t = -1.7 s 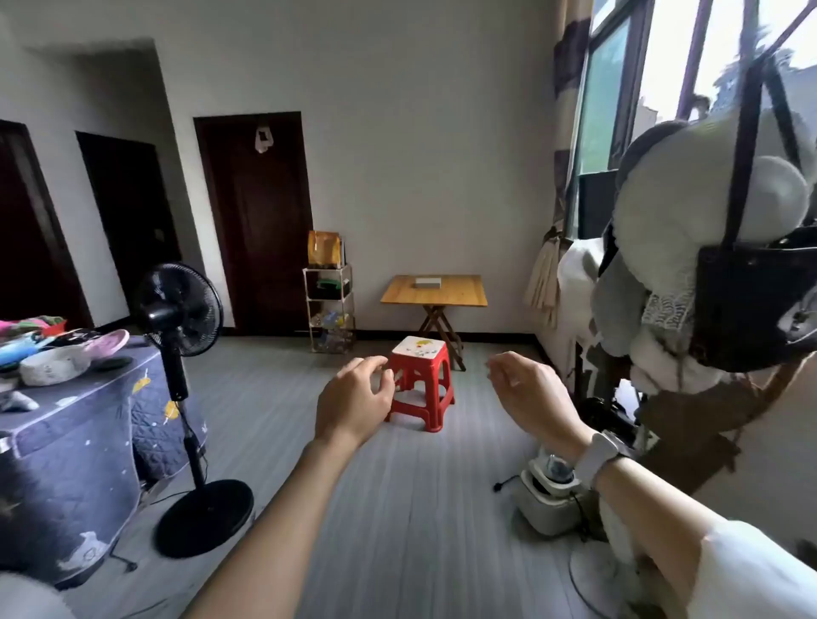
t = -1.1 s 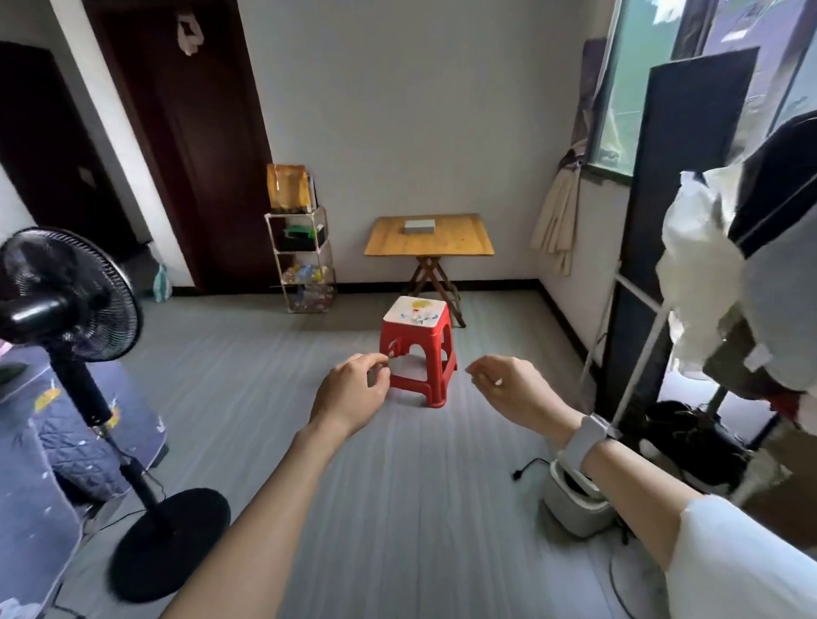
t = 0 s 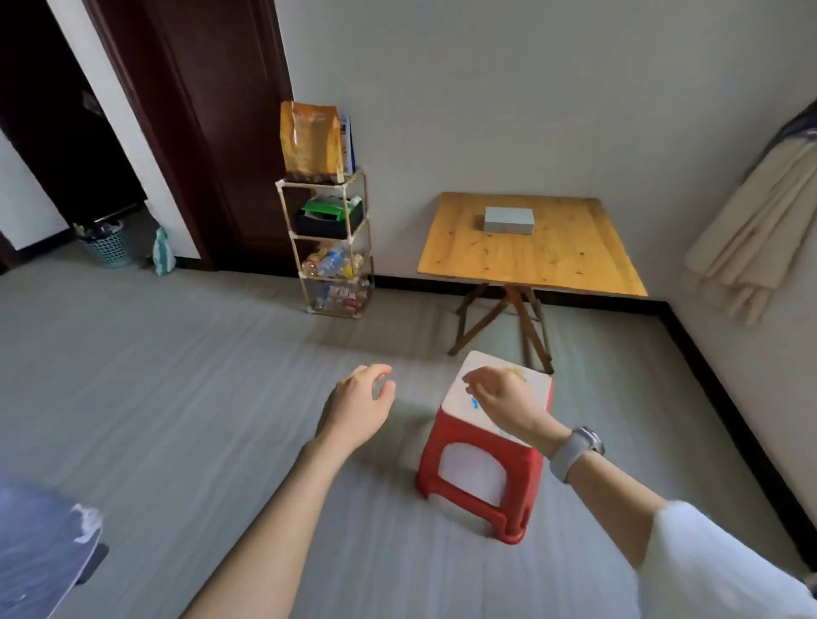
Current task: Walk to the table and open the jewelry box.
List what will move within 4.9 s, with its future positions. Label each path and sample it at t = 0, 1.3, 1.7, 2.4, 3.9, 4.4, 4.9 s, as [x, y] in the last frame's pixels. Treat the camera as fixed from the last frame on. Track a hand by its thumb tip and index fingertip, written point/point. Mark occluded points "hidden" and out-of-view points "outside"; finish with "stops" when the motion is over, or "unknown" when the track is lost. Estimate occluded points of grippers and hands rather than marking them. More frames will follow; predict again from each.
gray jewelry box: [508, 219] [508, 219] [508, 219] [508, 219] [508, 219] [504, 237] [504, 237]
left hand: [388, 379]/[388, 367] [410, 210]/[414, 212] [463, 200]/[468, 203] [512, 215]/[514, 217] [491, 246]/[487, 233] [490, 243]/[486, 233] [489, 235]/[478, 228]
right hand: [477, 381]/[461, 381] [435, 218]/[432, 222] [481, 208]/[478, 213] [533, 222]/[528, 227] [514, 249]/[518, 230] [507, 246]/[511, 238] [519, 231]/[525, 226]

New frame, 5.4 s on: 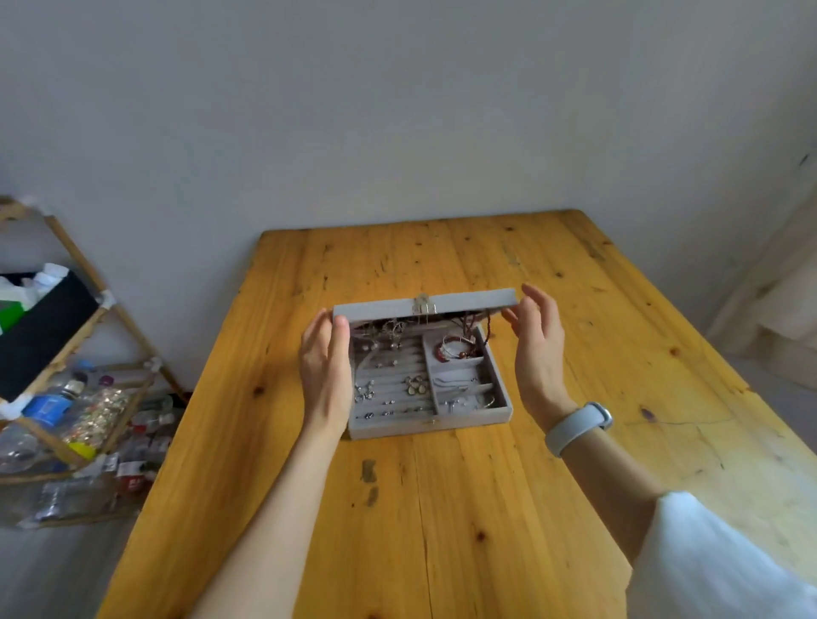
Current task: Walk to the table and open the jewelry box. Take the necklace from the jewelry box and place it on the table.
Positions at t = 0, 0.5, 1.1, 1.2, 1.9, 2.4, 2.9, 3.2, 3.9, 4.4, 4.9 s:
gray jewelry box: [428, 362] [423, 342] [420, 345] [421, 345] [414, 331] stops
silver chain necklace with small pendant: hidden [364, 274] [363, 271] [362, 270] [276, 263] [221, 502] [168, 548] [147, 538] outside [131, 600] [131, 600]
blue feather jewelry: hidden [383, 283] [383, 283] [383, 283] [383, 283] [383, 283] [383, 283] [383, 283] [383, 283] [383, 283] [370, 295]
left hand: [339, 315]/[334, 303] [342, 259]/[331, 248] [339, 255]/[328, 242] [340, 257]/[328, 241] [332, 253]/[339, 238] [238, 522]/[246, 522] [216, 558]/[191, 513] [206, 565]/[195, 515] outside/[210, 610] [266, 406]/[269, 379] [348, 272]/[335, 222]
right hand: [521, 294]/[517, 281] [471, 264]/[485, 230] [374, 272]/[378, 271] [376, 263]/[380, 267] [311, 147]/[305, 149] [340, 388]/[339, 394] [296, 401]/[283, 409] [288, 399]/[277, 399] [266, 442]/[263, 409] [318, 355]/[307, 347] [383, 257]/[397, 260]

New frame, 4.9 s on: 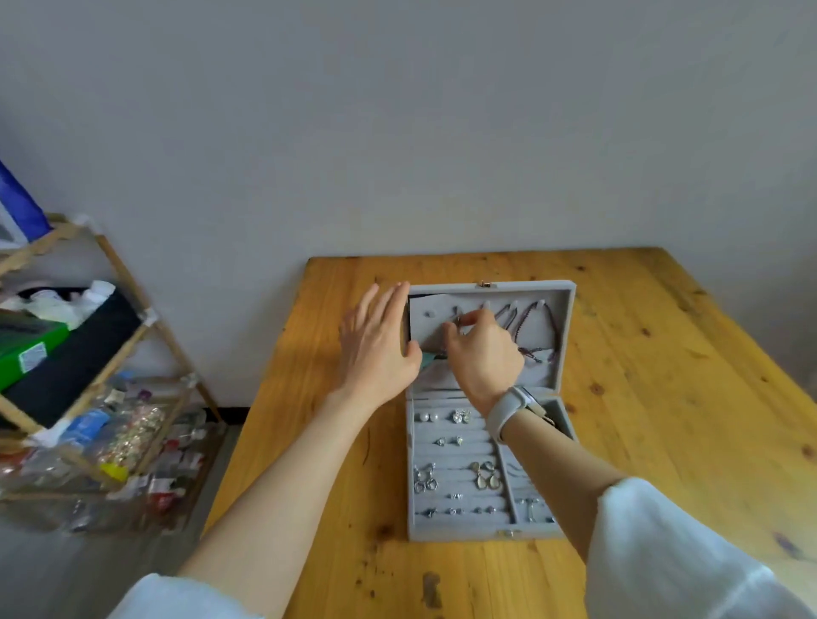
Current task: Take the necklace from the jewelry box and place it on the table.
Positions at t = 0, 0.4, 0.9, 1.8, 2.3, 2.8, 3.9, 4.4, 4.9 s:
blue feather jewelry: [434, 357] [438, 362] [471, 362] outside outside outside stops
thin chain necklace with round pale pendant: hidden hidden hidden hidden hidden hidden [519, 283] [623, 521] outside
left hand: [412, 333]/[401, 275] [417, 312]/[406, 290] [413, 321]/[406, 288] outside/[350, 602] outside/[361, 577] [391, 453]/[397, 411] [446, 334]/[431, 278] [618, 593]/[613, 549] outside
right hand: [454, 317]/[467, 318] [468, 314]/[472, 313] [471, 345]/[471, 346] [400, 583]/[401, 605] outside [494, 459]/[473, 436] [519, 238]/[517, 247] [628, 413]/[645, 436] [644, 609]/[634, 588]

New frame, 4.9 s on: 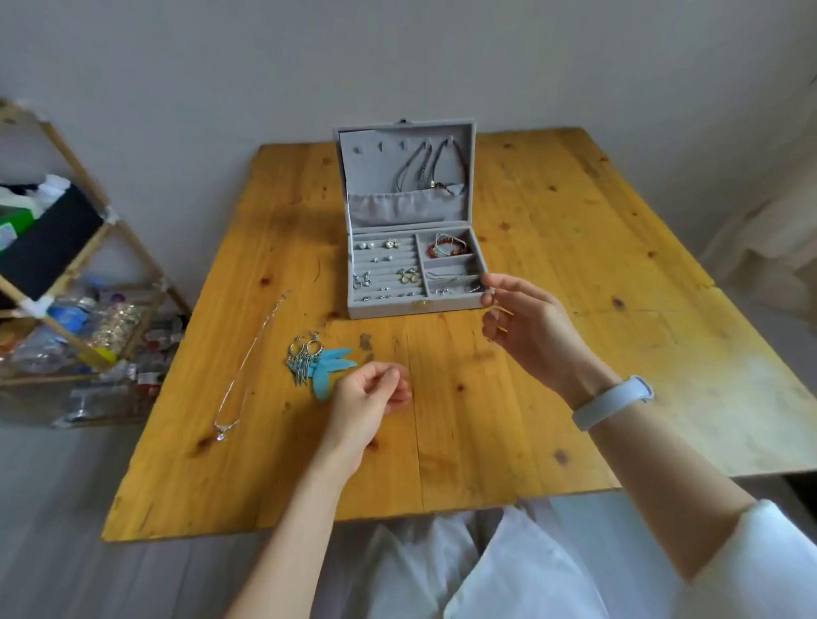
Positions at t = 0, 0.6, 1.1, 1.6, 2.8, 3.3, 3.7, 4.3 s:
thin chain necklace with round pale pendant: [447, 338] [459, 337] [469, 361] [406, 399] [399, 377] [398, 387] [393, 390] [375, 374]
left hand: [397, 373]/[410, 370] [472, 354]/[480, 341] [417, 346]/[424, 348] [387, 353]/[394, 354] [369, 318]/[365, 312] [378, 353]/[378, 329] [375, 365]/[377, 342] [365, 320]/[369, 305]
right hand: [489, 296]/[481, 279] [442, 302]/[425, 294] [482, 334]/[466, 333] [464, 352]/[463, 361] [405, 449]/[395, 429] [410, 467]/[389, 441] [414, 471]/[390, 445] [414, 389]/[396, 372]

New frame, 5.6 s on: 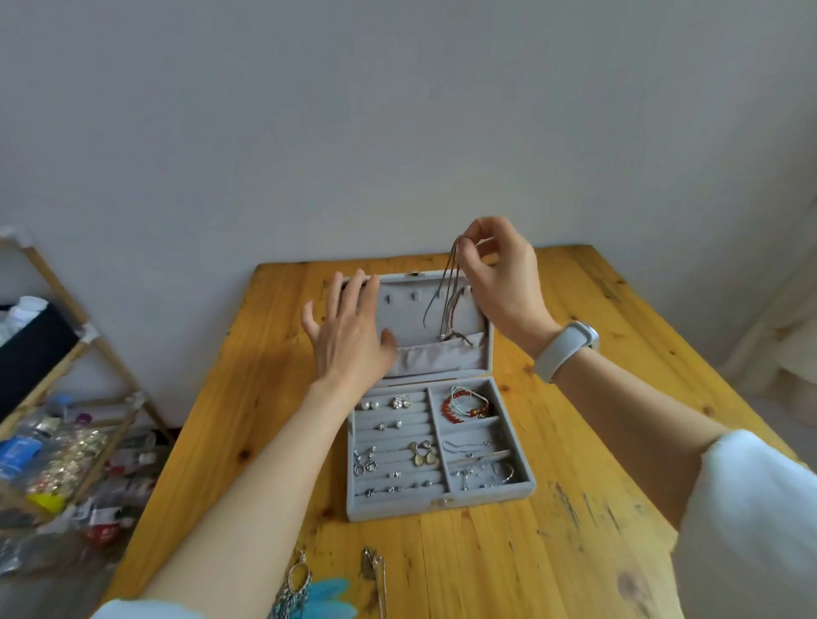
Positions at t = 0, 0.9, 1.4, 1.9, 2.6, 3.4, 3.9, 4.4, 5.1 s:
dark cord necklace with white disc pendant: [446, 287] [544, 613] outside outside [465, 607] stops
dark red beaded necklace: [460, 319] [460, 319] [460, 319] [460, 319] [460, 319] [458, 289] [591, 374] outside [581, 589]
left hand: [385, 326]/[372, 270] outside outside outside [438, 413]/[441, 368] [405, 318]/[400, 262] [592, 424]/[540, 338] outside outside
right hand: [464, 241]/[463, 241] [580, 510]/[578, 512] [525, 540]/[499, 516] outside/[447, 556] [513, 359]/[500, 342] [479, 243]/[482, 241] [627, 257]/[647, 271] [669, 486]/[675, 501] [583, 499]/[562, 489]

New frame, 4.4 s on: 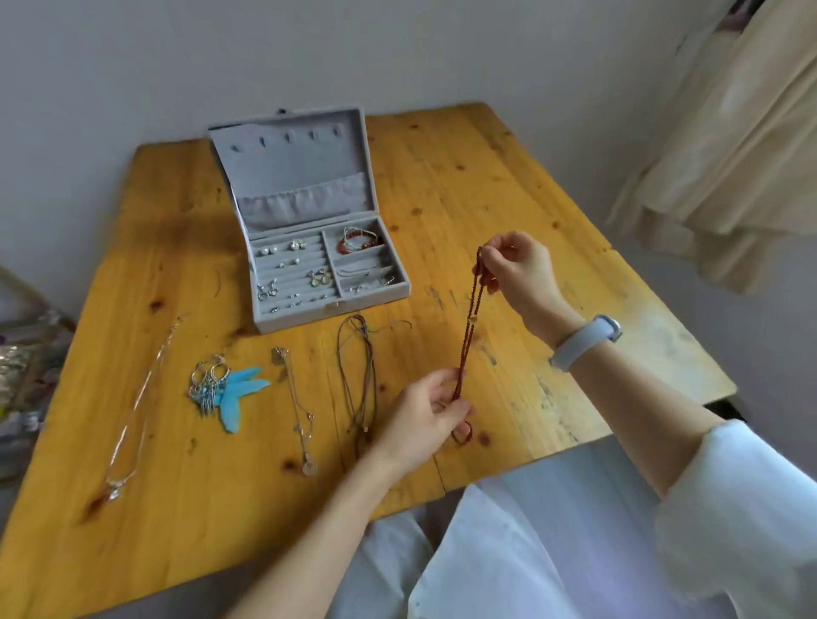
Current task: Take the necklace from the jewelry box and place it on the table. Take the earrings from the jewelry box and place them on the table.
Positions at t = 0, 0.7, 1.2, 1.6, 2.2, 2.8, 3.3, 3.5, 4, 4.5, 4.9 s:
dark red beaded necklace: [468, 342] [440, 345] [432, 385] [427, 385] [418, 367] stops
pearl stud earrings: [268, 250] [268, 250] [268, 250] [268, 250] [268, 250] [322, 237] [367, 226] [377, 232] [427, 234] [419, 237] hidden
flower-shaped stud earrings: [296, 245] [296, 245] [296, 245] [296, 245] [296, 245] hidden hidden hidden [299, 241] [342, 230] [448, 234]
left hand: [465, 395]/[470, 370] [448, 425]/[447, 404] [443, 465]/[459, 451] [446, 475]/[458, 442] [266, 289]/[249, 257] [269, 294]/[253, 267] [302, 240]/[300, 222] [306, 238]/[304, 224] [305, 241]/[310, 232] [347, 231]/[353, 222] [453, 232]/[456, 225]
right hand: [489, 251]/[486, 255] [444, 288]/[432, 287] [411, 338]/[392, 311] [428, 333]/[405, 314] [309, 239]/[300, 233] [269, 241]/[270, 239] [367, 228]/[369, 228] [377, 231]/[376, 233] [426, 231]/[428, 234] [423, 232]/[419, 232] [509, 244]/[504, 237]

